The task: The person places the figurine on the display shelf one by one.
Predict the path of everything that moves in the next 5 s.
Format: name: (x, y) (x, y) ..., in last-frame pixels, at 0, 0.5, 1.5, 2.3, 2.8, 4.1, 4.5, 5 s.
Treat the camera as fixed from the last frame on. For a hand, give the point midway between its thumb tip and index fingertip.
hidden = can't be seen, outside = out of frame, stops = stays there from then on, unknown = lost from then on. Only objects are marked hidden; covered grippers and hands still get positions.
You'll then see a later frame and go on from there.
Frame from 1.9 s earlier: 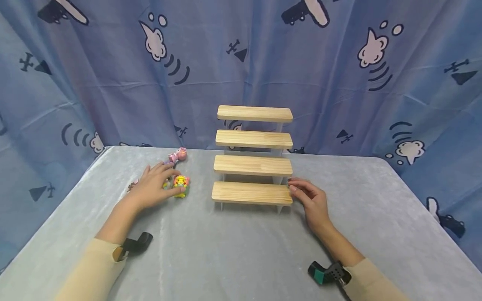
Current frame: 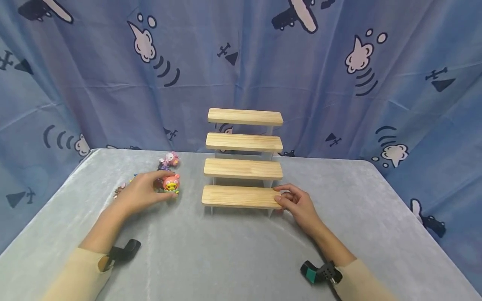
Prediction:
pink-hooded Pikachu figurine: (171, 185) (176, 177) (197, 173) (233, 171) (257, 172) (262, 187) stops
left hand: (185, 186) (189, 179) (212, 173) (247, 173) (271, 173) (275, 190) stops

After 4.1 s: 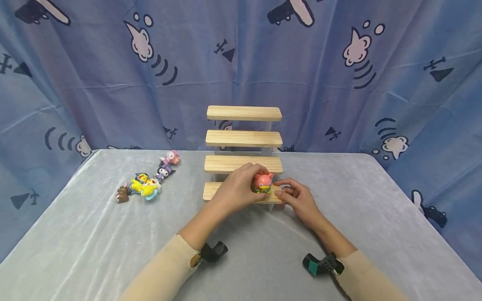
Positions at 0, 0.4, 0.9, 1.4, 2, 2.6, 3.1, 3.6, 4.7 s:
left hand: (275, 185) (275, 185) (275, 185) (275, 186) (276, 185) (276, 184) (276, 185) (267, 174) (184, 160)

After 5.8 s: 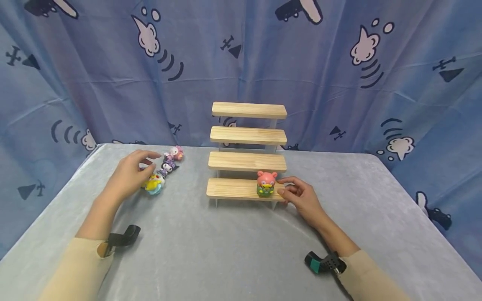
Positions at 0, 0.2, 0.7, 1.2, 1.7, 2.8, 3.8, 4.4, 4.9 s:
white-hooded Pikachu figurine: (154, 184) (154, 184) (154, 184) (161, 186) (164, 188) (166, 188) (163, 184) (164, 180) (173, 177)
left hand: (165, 160) (167, 163) (169, 169) (176, 174) (181, 177) (182, 187) (179, 183) (180, 180) (186, 176)

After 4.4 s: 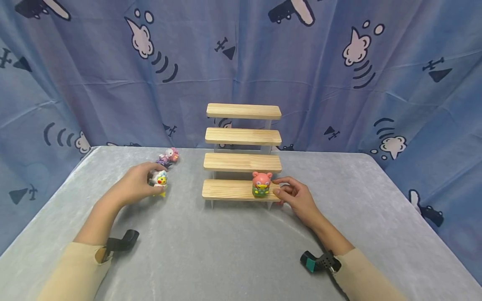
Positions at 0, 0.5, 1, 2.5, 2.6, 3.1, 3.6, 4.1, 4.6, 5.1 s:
white-hooded Pikachu figurine: (159, 181) (167, 178) (180, 176) (203, 181) (204, 180) (215, 179) (227, 180) (235, 182) stops
left hand: (175, 181) (181, 178) (194, 175) (216, 180) (215, 180) (228, 177) (241, 180) (247, 182) stops

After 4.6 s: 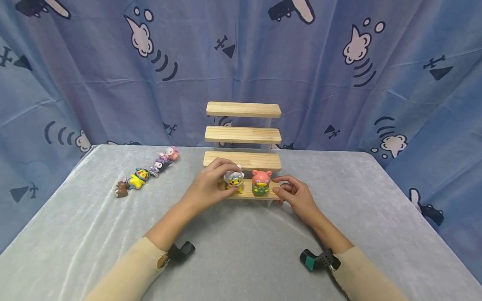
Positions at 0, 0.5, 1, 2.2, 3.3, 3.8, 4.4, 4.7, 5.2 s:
left hand: (246, 180) (249, 179) (249, 179) (225, 158) (165, 151) (160, 157) (160, 165) (159, 169) (159, 173)

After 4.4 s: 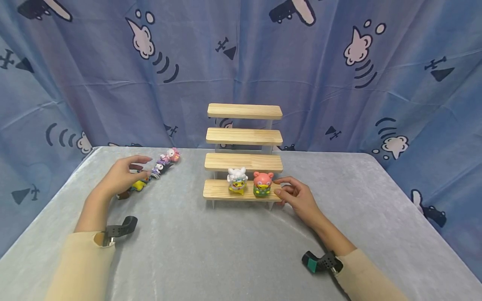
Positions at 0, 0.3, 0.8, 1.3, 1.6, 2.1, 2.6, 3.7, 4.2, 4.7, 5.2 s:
dark blue-hooded Pikachu figurine: (139, 181) (139, 181) (141, 178) (141, 178) (141, 177) (140, 173) (142, 168) (150, 156) (163, 152) (191, 149) (221, 142)
left hand: (161, 166) (160, 170) (160, 175) (159, 177) (159, 176) (158, 170) (159, 166) (166, 154) (181, 149) (206, 149) (233, 139)

